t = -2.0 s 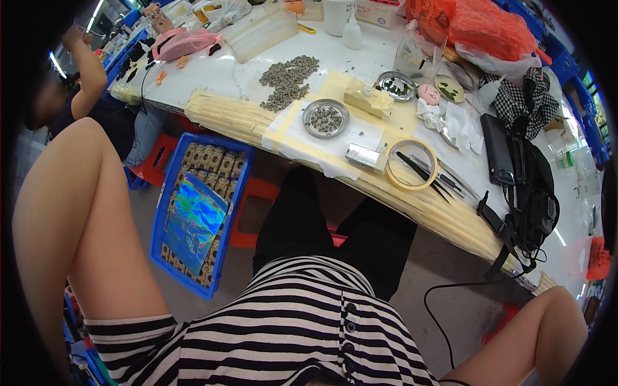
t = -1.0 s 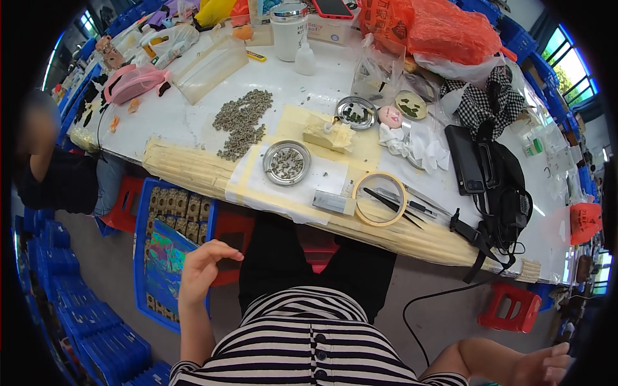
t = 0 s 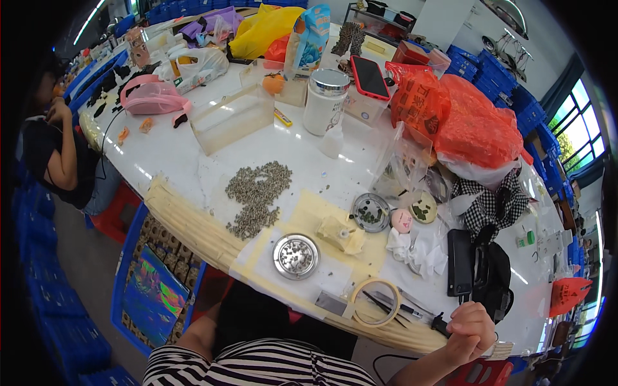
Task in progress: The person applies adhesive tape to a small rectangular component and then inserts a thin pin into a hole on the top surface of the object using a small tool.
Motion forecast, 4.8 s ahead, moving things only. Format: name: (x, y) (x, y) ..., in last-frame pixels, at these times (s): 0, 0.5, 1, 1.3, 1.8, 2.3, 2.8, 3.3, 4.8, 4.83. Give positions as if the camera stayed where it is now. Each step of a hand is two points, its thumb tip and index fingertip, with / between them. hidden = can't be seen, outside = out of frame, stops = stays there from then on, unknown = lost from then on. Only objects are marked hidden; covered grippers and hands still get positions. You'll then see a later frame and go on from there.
rectangular metal tube: (331, 304) (331, 304) (336, 301) (344, 293) (340, 287) (334, 307) (340, 320) (340, 314) (341, 303) (340, 300)
roll of masking tape: (376, 302) (376, 302) (373, 299) (381, 299) (388, 321) (380, 318) (382, 313) (379, 309) (381, 316) (380, 318)
left hand: (227, 301)/(234, 305) (244, 292)/(244, 284) (330, 313)/(345, 288) (341, 305)/(352, 281) (337, 295)/(343, 270) (316, 297)/(339, 291) (318, 306)/(351, 298) (317, 313)/(350, 297) (334, 317)/(344, 293) (333, 315)/(343, 291)
right hand: (471, 342)/(450, 327) (345, 314)/(360, 296) (343, 307)/(354, 293) (363, 312)/(378, 299) (357, 338)/(375, 344) (359, 325)/(371, 340) (359, 317)/(373, 335) (356, 319)/(372, 330) (356, 318)/(375, 341) (356, 319)/(376, 343)

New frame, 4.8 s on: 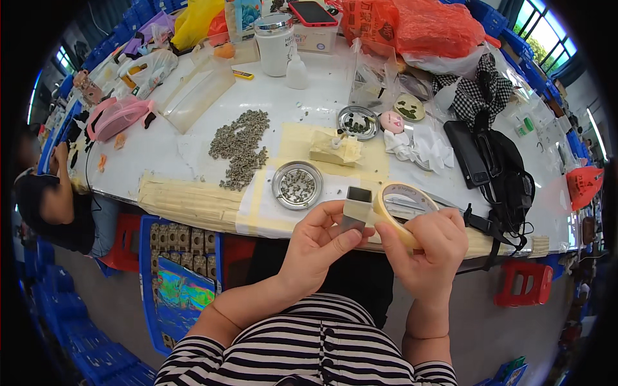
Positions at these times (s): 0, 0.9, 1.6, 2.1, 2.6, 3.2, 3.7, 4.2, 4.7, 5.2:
rectangular metal tube: (355, 211) (367, 216) (369, 225) (362, 217) (361, 222) (367, 227) (367, 219) (374, 223) (370, 219) (376, 223)
left hand: (354, 232)/(356, 203) (363, 240)/(358, 211) (345, 236)/(365, 209) (361, 243)/(364, 208) (346, 242)/(365, 209) (342, 238)/(369, 209) (361, 236)/(365, 204) (345, 228)/(367, 209) (356, 234)/(363, 201) (368, 244)/(375, 211)
right hand: (379, 224)/(412, 246) (380, 225)/(401, 232) (383, 220)/(401, 228) (383, 225)/(405, 232) (388, 223)/(406, 233) (387, 223)/(406, 233) (388, 221)/(408, 232) (388, 221)/(405, 230) (390, 224)/(413, 232) (392, 222)/(413, 233)

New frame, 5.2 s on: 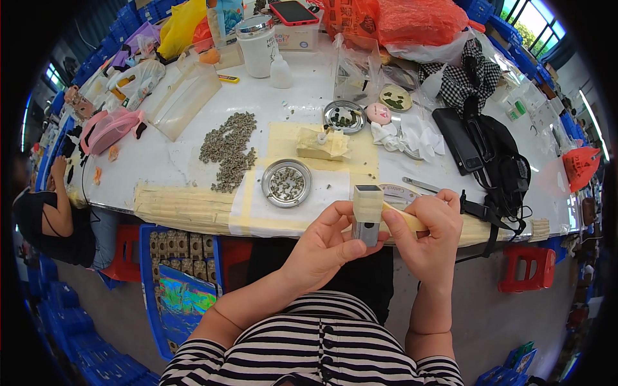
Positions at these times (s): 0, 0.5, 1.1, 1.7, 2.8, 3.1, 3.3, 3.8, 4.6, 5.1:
left hand: (358, 237)/(364, 203) (346, 227)/(364, 204) (359, 231)/(362, 201) (345, 224)/(364, 201) (352, 220)/(365, 197) (358, 225)/(363, 198) (354, 228)/(368, 207) (359, 229)/(367, 199) (354, 220)/(370, 203) (353, 226)/(358, 204)

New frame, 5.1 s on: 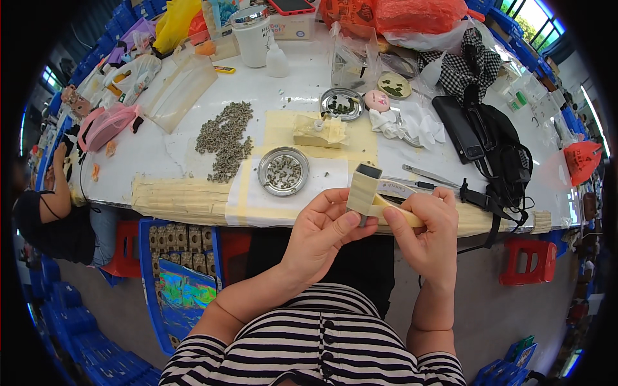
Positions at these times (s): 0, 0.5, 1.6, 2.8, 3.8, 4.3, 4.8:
left hand: (351, 214)/(357, 192) (352, 210)/(367, 193) (348, 210)/(364, 195) (353, 211)/(354, 186) (362, 215)/(362, 186) (352, 218)/(368, 193) (364, 217)/(364, 190)

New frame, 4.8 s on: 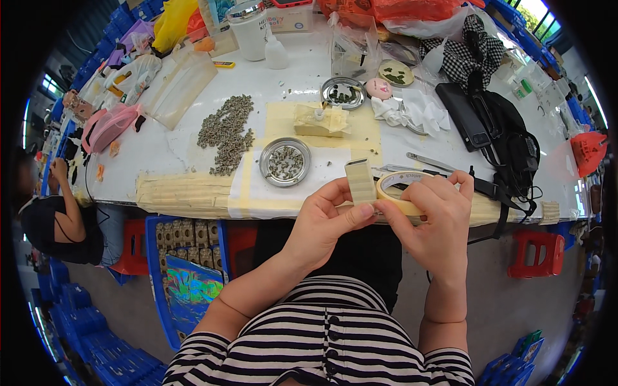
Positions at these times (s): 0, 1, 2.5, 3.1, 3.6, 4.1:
left hand: (367, 206)/(367, 179) (364, 212)/(369, 181) (348, 212)/(356, 171) (363, 208)/(364, 180) (352, 207)/(361, 178) (360, 206)/(362, 178)

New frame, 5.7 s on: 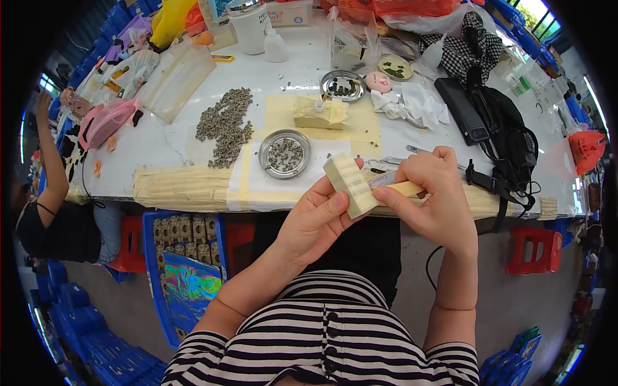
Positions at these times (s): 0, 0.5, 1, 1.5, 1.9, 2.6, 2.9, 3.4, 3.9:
rectangular metal tube: (351, 185) (355, 182) (350, 180) (352, 173) (355, 175) (349, 172) (354, 176) (357, 169) (355, 169)
left hand: (340, 190)/(358, 163) (356, 192)/(360, 166) (338, 193)/(348, 159) (354, 192)/(358, 163) (341, 190)/(353, 169) (344, 187)/(351, 168) (344, 192)/(358, 172) (346, 188)/(354, 176) (337, 186)/(352, 166)
right hand: (379, 195)/(404, 192) (378, 194)/(407, 191) (373, 193)/(398, 188) (375, 190)/(402, 185) (376, 185)/(403, 183) stops

